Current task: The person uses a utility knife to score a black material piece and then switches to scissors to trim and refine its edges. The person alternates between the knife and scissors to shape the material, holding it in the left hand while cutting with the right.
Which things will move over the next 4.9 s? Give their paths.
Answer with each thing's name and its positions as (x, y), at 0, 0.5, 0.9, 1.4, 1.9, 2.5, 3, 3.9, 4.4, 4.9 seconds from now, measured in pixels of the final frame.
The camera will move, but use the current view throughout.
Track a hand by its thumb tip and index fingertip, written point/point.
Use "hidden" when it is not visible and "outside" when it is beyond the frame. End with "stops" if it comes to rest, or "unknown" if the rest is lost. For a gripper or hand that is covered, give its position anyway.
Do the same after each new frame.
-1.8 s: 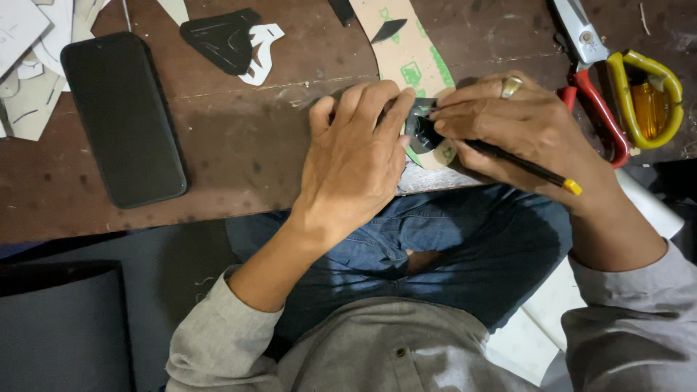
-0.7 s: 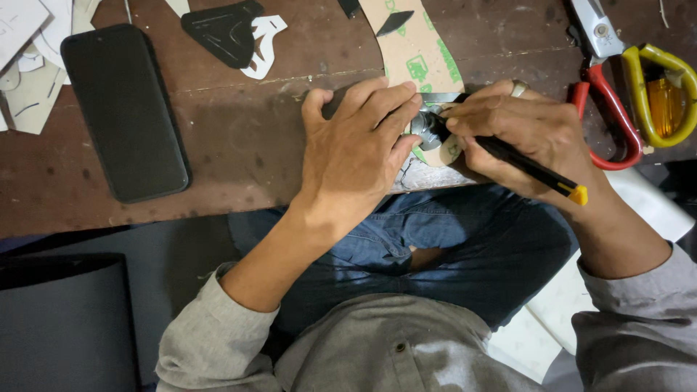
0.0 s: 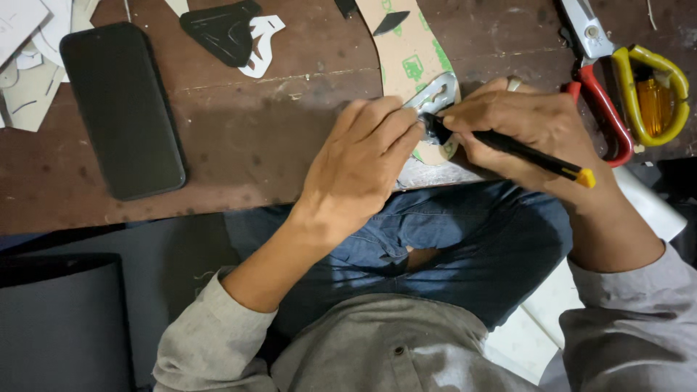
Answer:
black and yellow utility knife: (512, 148) (512, 153) (500, 163) (500, 168) (491, 175) (493, 181) (491, 183) (489, 190) stops
beige insole with green print: (412, 54) (412, 54) (412, 54) (399, 61) (399, 61) (393, 67) stops
left hand: (414, 138)/(420, 121) (409, 124)/(420, 125) (411, 122)/(419, 122) (420, 130)/(415, 141) (415, 129)/(412, 145) (419, 139)/(415, 151) (418, 137)/(416, 146) (415, 129)/(415, 147) (424, 139)/(415, 78) (428, 130)/(435, 103)
right hand: (451, 129)/(446, 126) (456, 137)/(450, 127) (456, 140)/(452, 134) (455, 142)/(451, 129) (455, 146)/(453, 139) (452, 151)/(452, 144) (455, 150)/(452, 144) (455, 156)/(452, 152) stops

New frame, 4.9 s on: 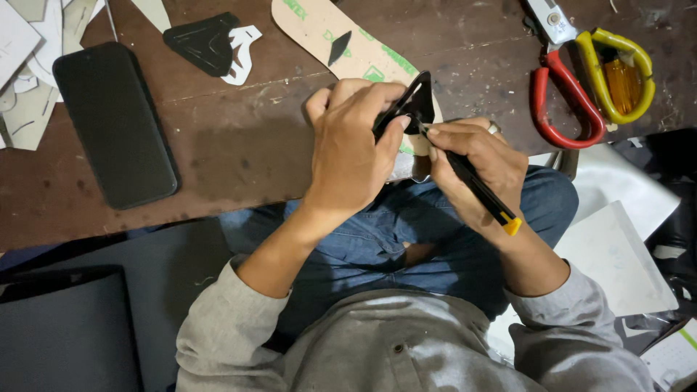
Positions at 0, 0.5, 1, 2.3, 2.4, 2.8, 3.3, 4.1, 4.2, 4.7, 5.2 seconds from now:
black material piece with cutouts: (412, 106) (411, 106) (411, 111) (410, 112) (410, 111) (410, 108) (409, 116) (407, 123) (408, 120) (405, 125) (401, 121)
left hand: (404, 121)/(408, 95) (399, 119)/(406, 92) (402, 124)/(404, 109) (399, 112)/(399, 111) (399, 112)/(399, 111) (398, 112)/(404, 107) (400, 109)/(410, 113) (400, 114)/(419, 102) (395, 115)/(409, 77) (394, 118)/(405, 107) (386, 107)/(394, 89)
right hand: (434, 142)/(433, 140) (430, 145)/(427, 142) (429, 148)/(428, 142) (427, 148)/(427, 146) (426, 149)/(427, 147) (429, 149)/(430, 142) (422, 149)/(423, 140) (420, 159)/(419, 148) (421, 152)/(424, 142) (419, 153)/(422, 143) (427, 155)/(425, 149)

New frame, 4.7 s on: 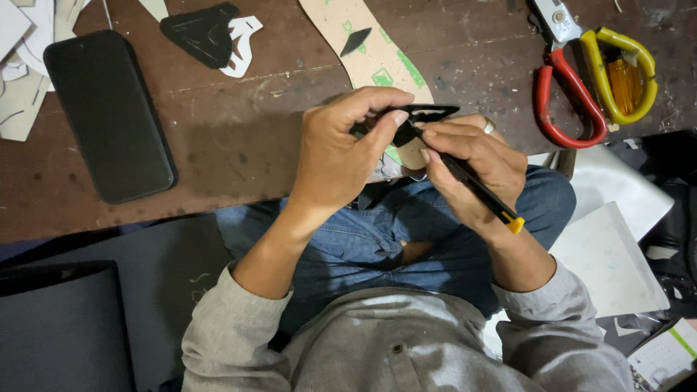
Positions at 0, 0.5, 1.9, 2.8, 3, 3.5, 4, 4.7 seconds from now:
black material piece with cutouts: (411, 120) (407, 116) (406, 128) (407, 133) stops
left hand: (399, 113)/(411, 102) (392, 101)/(400, 83) (401, 110)/(409, 97) stops

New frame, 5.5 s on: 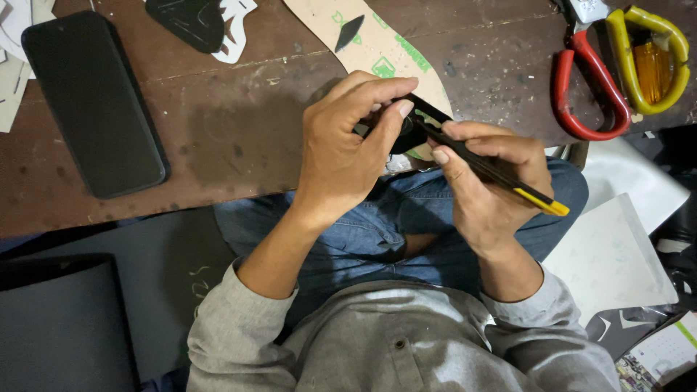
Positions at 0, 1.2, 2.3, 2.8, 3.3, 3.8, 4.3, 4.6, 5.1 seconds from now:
black and yellow utility knife: (488, 169) (487, 177) (478, 178) (471, 180) (512, 176) (462, 134) (469, 135) stops
black material piece with cutouts: (408, 125) (408, 129) (409, 131) (409, 135) (409, 115) (409, 111) (413, 108) (415, 104) (419, 102)
left hand: (405, 100)/(416, 88) (404, 102)/(416, 92) (402, 109)/(423, 99) (404, 112)/(425, 108) (393, 91)/(399, 82) (398, 98)/(397, 91) (400, 101)/(394, 88) (395, 98)/(409, 91) (407, 122)/(427, 95)
right hand: (440, 147)/(479, 150) (447, 152)/(467, 148) (432, 150)/(456, 148) (431, 151)/(449, 148) (478, 157)/(498, 156) (416, 133)/(434, 126) (428, 126)/(441, 132) (431, 127)/(443, 132) (440, 125)/(448, 128)

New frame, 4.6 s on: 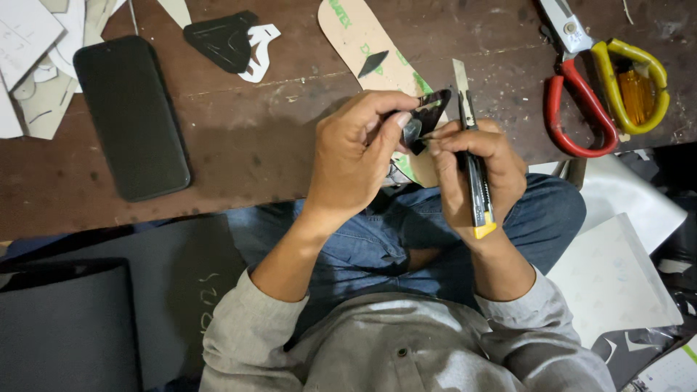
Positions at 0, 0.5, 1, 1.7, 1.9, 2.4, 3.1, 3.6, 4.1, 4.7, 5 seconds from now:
black and yellow utility knife: (472, 149) (474, 148) (484, 144) (450, 102) stops
black material piece with cutouts: (421, 120) (425, 118) (426, 111) (411, 94) (415, 89) (409, 83) (431, 144) (447, 169) (432, 155) (429, 163) (429, 167)
scissors with red and yellow handles: (585, 62) (585, 62) (585, 62) (585, 62) (581, 51) (617, 58) (458, 256) (460, 259) (467, 259) (482, 277) (479, 276)
left hand: (404, 113)/(416, 108) (414, 136)/(432, 112) (408, 134)/(423, 103) (398, 114)/(407, 107) (399, 117)/(401, 97) (388, 104)/(395, 85) (415, 157)/(396, 113) (436, 182)/(425, 137) (422, 174)/(409, 137) (431, 181)/(421, 146) (431, 182)/(419, 160)
right hand: (435, 141)/(447, 145) (443, 139)/(451, 142) (450, 135)/(464, 136) (539, 96)/(535, 63) (591, 101)/(593, 66) (608, 113)/(645, 64) (461, 277)/(433, 236) (455, 278)/(433, 233) (469, 284)/(435, 241) (505, 299)/(436, 263) (501, 295)/(432, 264)

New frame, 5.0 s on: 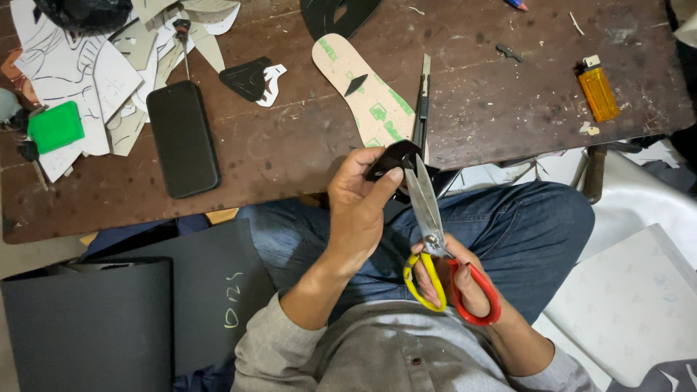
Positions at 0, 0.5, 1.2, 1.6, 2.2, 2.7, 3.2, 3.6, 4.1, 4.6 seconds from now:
black material piece with cutouts: (396, 159) (405, 154) (403, 155) (402, 155) (402, 151) (396, 144) (393, 150) (400, 159) stops
scissors with red and yellow handles: (436, 244) (433, 238) (428, 235) (423, 231) (423, 228) (419, 231) (420, 226) (426, 225) (429, 226) (432, 224)
left hand: (398, 171)/(389, 155) (388, 155)/(393, 149) (387, 153)/(395, 162) (388, 153)/(396, 161) (388, 152)/(396, 161) (377, 142)/(380, 141) (383, 152)/(382, 150) (393, 158)/(392, 152) (394, 159)/(392, 150) (397, 162)/(397, 155)
right hand: (465, 268)/(412, 249) (452, 265)/(414, 238) (442, 262)/(410, 234) (432, 262)/(408, 233) (428, 256)/(411, 232) (414, 257)/(428, 222) (408, 251)/(429, 219) (415, 253)/(435, 222) (426, 253)/(437, 223) (421, 249)/(437, 221)

